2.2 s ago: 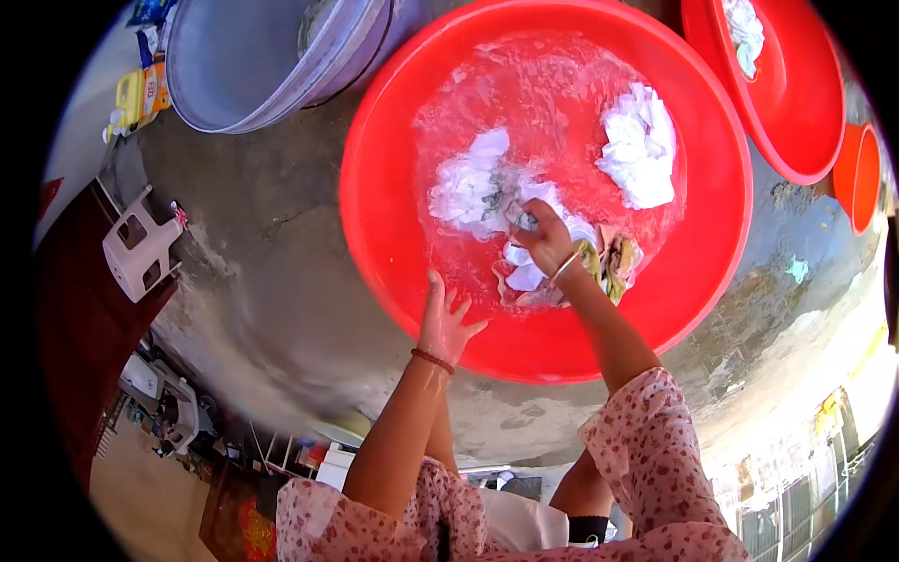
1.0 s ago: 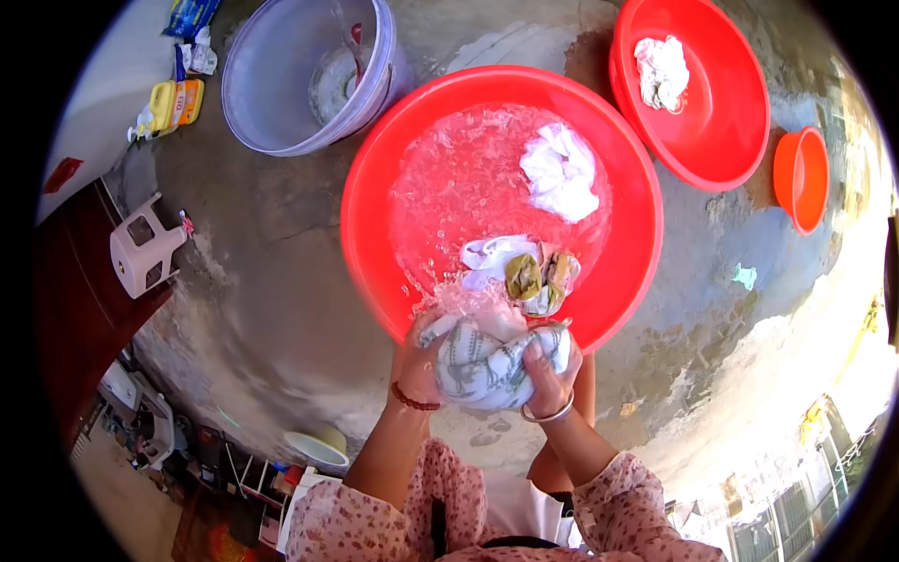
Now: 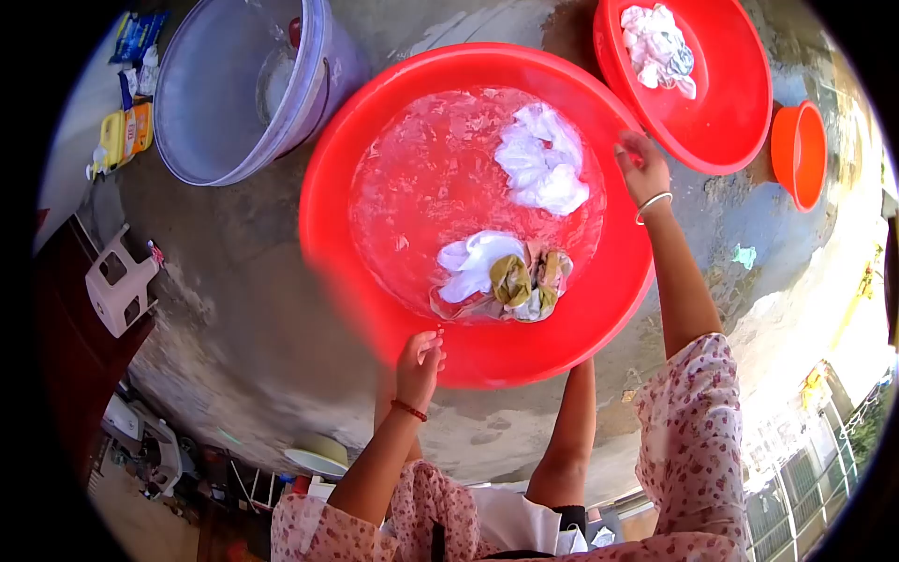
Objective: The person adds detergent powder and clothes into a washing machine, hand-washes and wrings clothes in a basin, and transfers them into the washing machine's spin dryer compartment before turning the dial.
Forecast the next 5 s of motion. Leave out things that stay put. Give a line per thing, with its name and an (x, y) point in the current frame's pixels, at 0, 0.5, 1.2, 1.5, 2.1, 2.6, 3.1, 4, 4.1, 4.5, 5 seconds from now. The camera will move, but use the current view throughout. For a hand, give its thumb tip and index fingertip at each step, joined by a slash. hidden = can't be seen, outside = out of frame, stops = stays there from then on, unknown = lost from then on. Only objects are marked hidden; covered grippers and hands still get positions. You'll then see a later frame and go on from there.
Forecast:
white garment: (542, 159) (438, 227) (490, 192) (472, 208) (463, 325) (515, 377) (511, 405) (681, 62) stops
long white cloth: (475, 263) (475, 263) (475, 263) (475, 263) (475, 263) (475, 263) (475, 263) (475, 263) (475, 263) (462, 285) (488, 226)
left hand: (438, 346)/(436, 333) (382, 277)/(401, 275) (374, 295)/(380, 286) (388, 304)/(393, 297) (428, 346)/(444, 322) (428, 353)/(489, 343) (527, 434)/(523, 397) (449, 372)/(453, 365) (449, 374)/(453, 367) (425, 365)/(430, 359) (430, 322)/(433, 313)
right hand: (616, 147)/(624, 134) (425, 273)/(428, 246) (554, 172)/(576, 164) (537, 210)/(547, 196) (485, 338)/(535, 269) (502, 437)/(515, 416) (521, 367)/(504, 370) (517, 235)/(522, 217) (488, 239)/(494, 215) (473, 287)/(470, 277) (509, 222)/(515, 198)

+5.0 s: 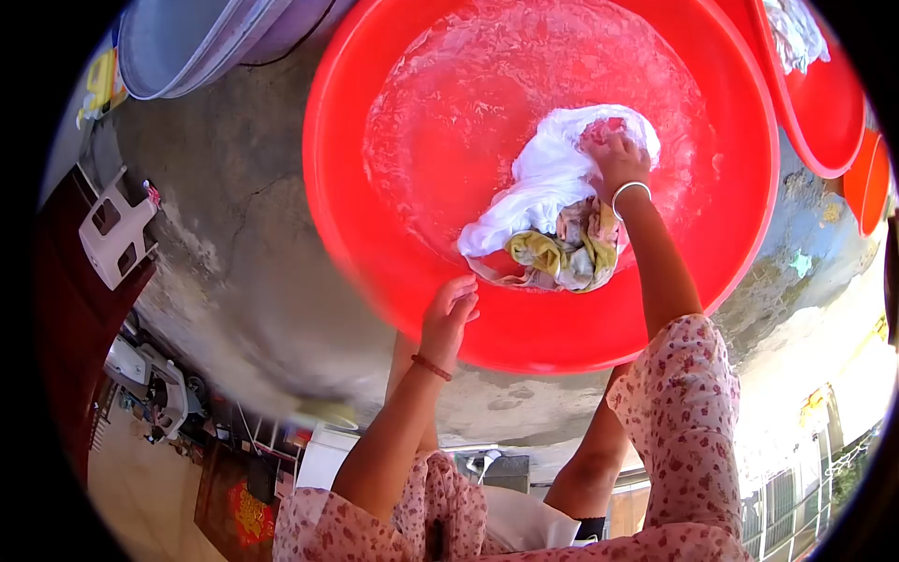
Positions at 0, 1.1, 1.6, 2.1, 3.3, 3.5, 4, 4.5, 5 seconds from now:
long white cloth: (555, 171) (547, 156) (504, 366) (579, 439) hidden hidden hidden (768, 22) (768, 22)
yellow-green and beige clothes bundle: (565, 250) (565, 250) (565, 250) (565, 250) (543, 234) (535, 270) (583, 152) (571, 213) (538, 462)
left hand: (468, 294)/(472, 280) (439, 269)/(446, 253) (489, 303)/(530, 293) (593, 514)/(614, 458) (481, 354)/(487, 346) (474, 344)/(480, 335) (478, 327)/(482, 317) (452, 323)/(470, 320) (533, 472)/(561, 448)
right hand: (584, 169)/(594, 141) (594, 166)/(586, 137) (551, 509)/(553, 498) (614, 471)/(620, 443) (560, 241)/(588, 216) (559, 278)/(556, 269) (551, 186)/(594, 135) (556, 270)/(563, 244) (577, 514)/(561, 481)

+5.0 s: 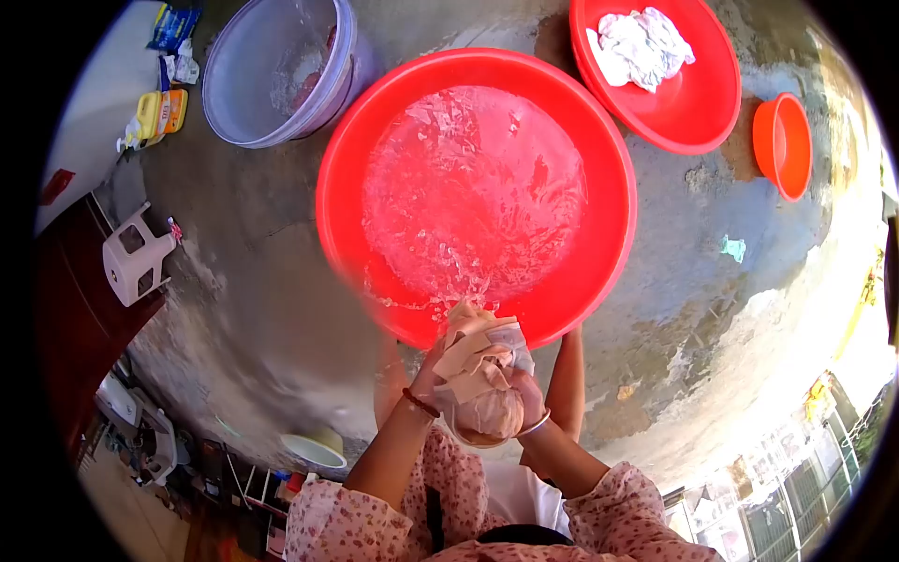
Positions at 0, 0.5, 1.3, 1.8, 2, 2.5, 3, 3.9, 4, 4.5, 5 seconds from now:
yellow-green and beige clothes bundle: (482, 374) (512, 367) (672, 58) stops
medium red plastic basin: (656, 65) (656, 65) (656, 65) (661, 76) (678, 81) (720, 196) (742, 309) outside outside outside outside
left hand: (460, 330)/(478, 323) (509, 347)/(518, 337) (418, 444)/(410, 436) (447, 551)/(437, 546) (445, 550)/(443, 546) (414, 535)/(417, 532) (423, 463)/(422, 460) outside outside outside outside
right hand: (501, 374)/(486, 353) (560, 351)/(533, 341) (702, 142)/(685, 154) (683, 127)/(669, 129) (711, 139)/(704, 144) (729, 275)/(726, 274) (760, 370)/(756, 365) unknown

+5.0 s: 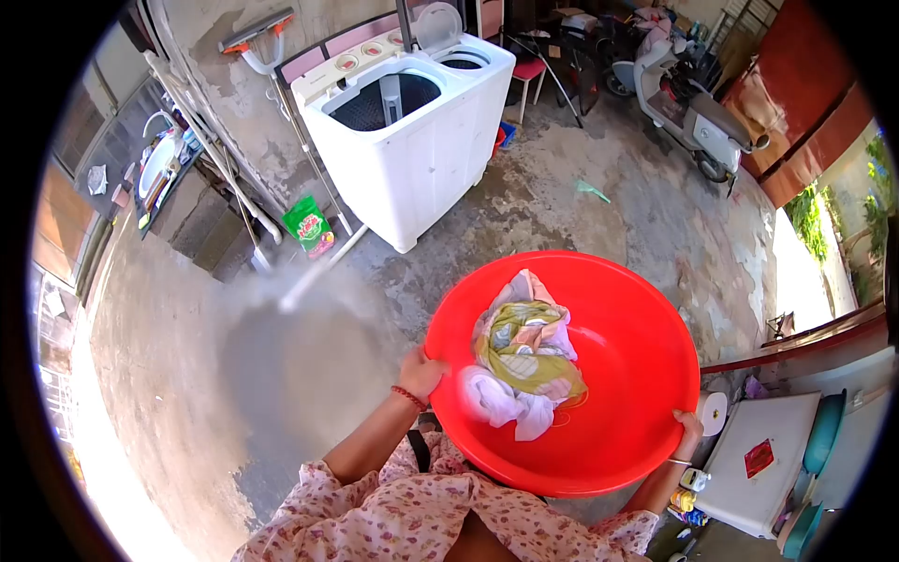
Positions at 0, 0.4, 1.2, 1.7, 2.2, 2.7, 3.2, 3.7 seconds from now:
medium red plastic basin: (560, 372) (551, 248) (538, 38) (498, 10) (481, 2) (489, 3) (528, 13) (563, 37)
left hand: (450, 364)/(451, 348) (440, 232)/(444, 226) (465, 74)/(474, 76) (466, 63)/(474, 67) (476, 62)/(483, 64) (480, 65)/(490, 68) (492, 66)/(497, 75) (514, 50)/(512, 54)
right hand: (679, 416)/(677, 410) (691, 281)/(685, 281) outside outside outside outside outside (613, 22)/(617, 26)

